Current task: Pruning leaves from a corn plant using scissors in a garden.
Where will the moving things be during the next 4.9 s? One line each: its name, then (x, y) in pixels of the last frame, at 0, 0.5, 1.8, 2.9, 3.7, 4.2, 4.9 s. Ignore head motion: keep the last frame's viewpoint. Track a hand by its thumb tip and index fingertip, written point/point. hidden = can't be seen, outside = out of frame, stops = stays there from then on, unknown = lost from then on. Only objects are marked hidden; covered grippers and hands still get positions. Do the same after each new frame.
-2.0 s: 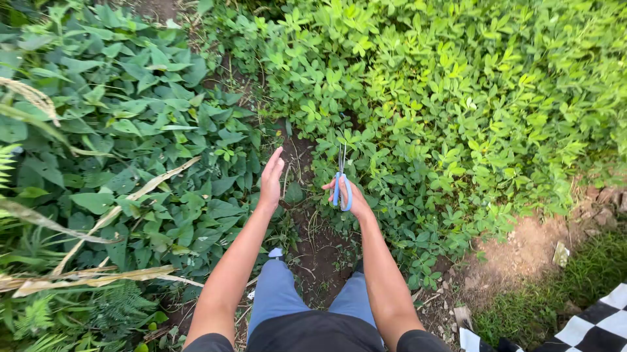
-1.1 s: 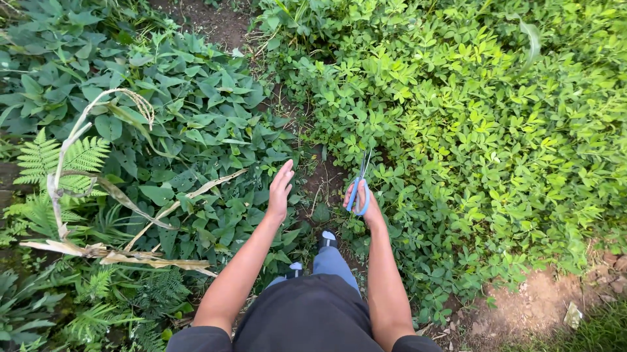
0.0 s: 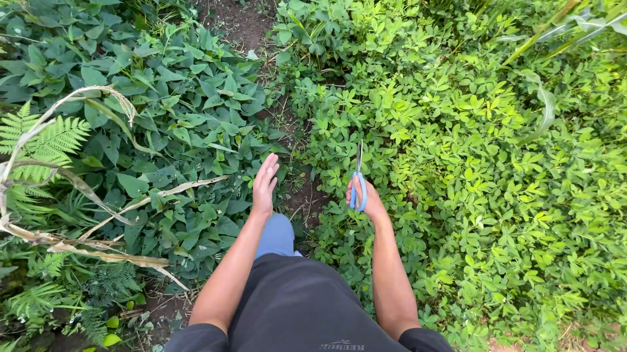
blue-handled scissors: (359, 177) (349, 173) (341, 160) (312, 211) (210, 170) (172, 125) (125, 75)
left hand: (269, 169)/(271, 153) (265, 167)/(266, 154) (243, 169)/(245, 153) (189, 275)/(193, 248) (87, 220)/(97, 199) (59, 166)/(70, 148) (20, 99)/(37, 88)
right hand: (355, 176)/(349, 188) (345, 173)/(339, 184) (338, 161)/(334, 172) (308, 212)/(308, 223) (205, 173)/(211, 184) (163, 128)/(176, 140) (117, 75)/(130, 90)

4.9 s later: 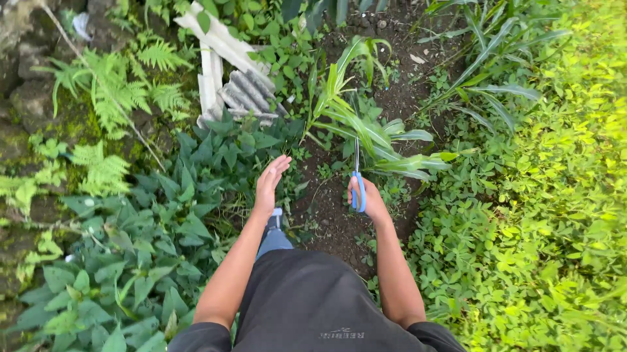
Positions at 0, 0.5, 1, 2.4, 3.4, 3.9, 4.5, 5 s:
blue-handled scissors: (357, 177) (341, 137) (364, 157) (381, 158) (377, 157) (374, 167) (376, 160) (368, 158)
left hand: (273, 167)/(284, 156) (271, 109)/(286, 106) (298, 109)/(314, 111) (341, 94)/(352, 101) (374, 124)/(383, 119) (397, 124)/(404, 135) (393, 126)/(402, 135) (379, 115)/(389, 125)
right hand: (352, 177)/(349, 188) (336, 135)/(330, 146) (361, 153)/(351, 162) (381, 154)/(367, 156) (378, 153)/(363, 156) (377, 164)/(363, 163) (378, 156)/(363, 158) (368, 153)/(354, 157)

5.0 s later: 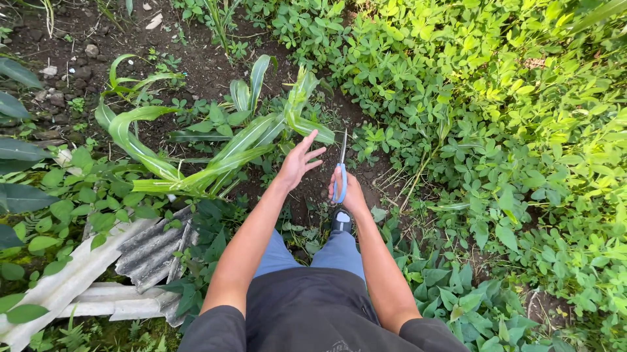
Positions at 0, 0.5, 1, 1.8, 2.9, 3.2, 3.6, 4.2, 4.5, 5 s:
blue-handled scissors: (341, 168) (334, 172) (333, 174) (330, 178) stops
left hand: (305, 139)/(315, 129) (302, 142)/(313, 135) (303, 142)/(313, 135) (306, 151)/(314, 138) (304, 156)/(311, 142) (303, 157)/(313, 146) (302, 156)/(312, 146) (307, 159)/(312, 145) stops
right hand: (337, 167)/(331, 180) (331, 169)/(326, 185) (328, 172)/(326, 187) (327, 174)/(322, 191) (327, 175)/(322, 190) (324, 177)/(322, 193) (323, 179)/(324, 196) (324, 179)/(321, 196) stops

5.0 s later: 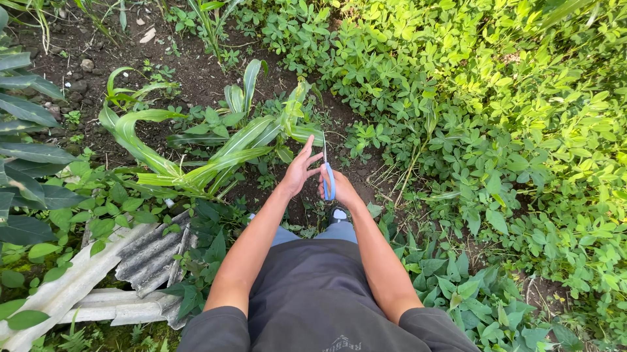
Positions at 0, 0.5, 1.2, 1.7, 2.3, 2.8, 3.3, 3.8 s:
blue-handled scissors: (327, 167) (327, 168) (325, 160) (323, 149) (324, 148) (325, 147) (329, 145) (328, 142)
left hand: (308, 148)/(311, 136) (305, 147)/(309, 133) (312, 143)/(313, 130) (310, 134)/(313, 121) (300, 128)/(309, 119) (296, 121)/(305, 113) (291, 116)/(302, 111) (300, 119)/(308, 111)
right hand: (323, 165)/(320, 181) (321, 167)/(320, 181) (321, 157)/(318, 174) (318, 146)/(313, 162) (319, 145)/(320, 161) (320, 144)/(321, 161) (323, 144)/(323, 160) (323, 140)/(321, 156)

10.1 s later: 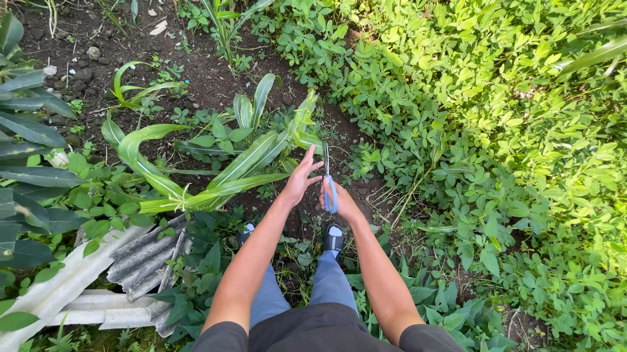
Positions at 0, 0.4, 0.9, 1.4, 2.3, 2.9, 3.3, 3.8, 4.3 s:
left hand: (309, 158)/(313, 145) (316, 159)/(318, 145) (315, 159)/(319, 146) (315, 162)/(322, 150) (303, 144)/(319, 141) (300, 144)/(315, 139) (305, 148)/(317, 141) stops

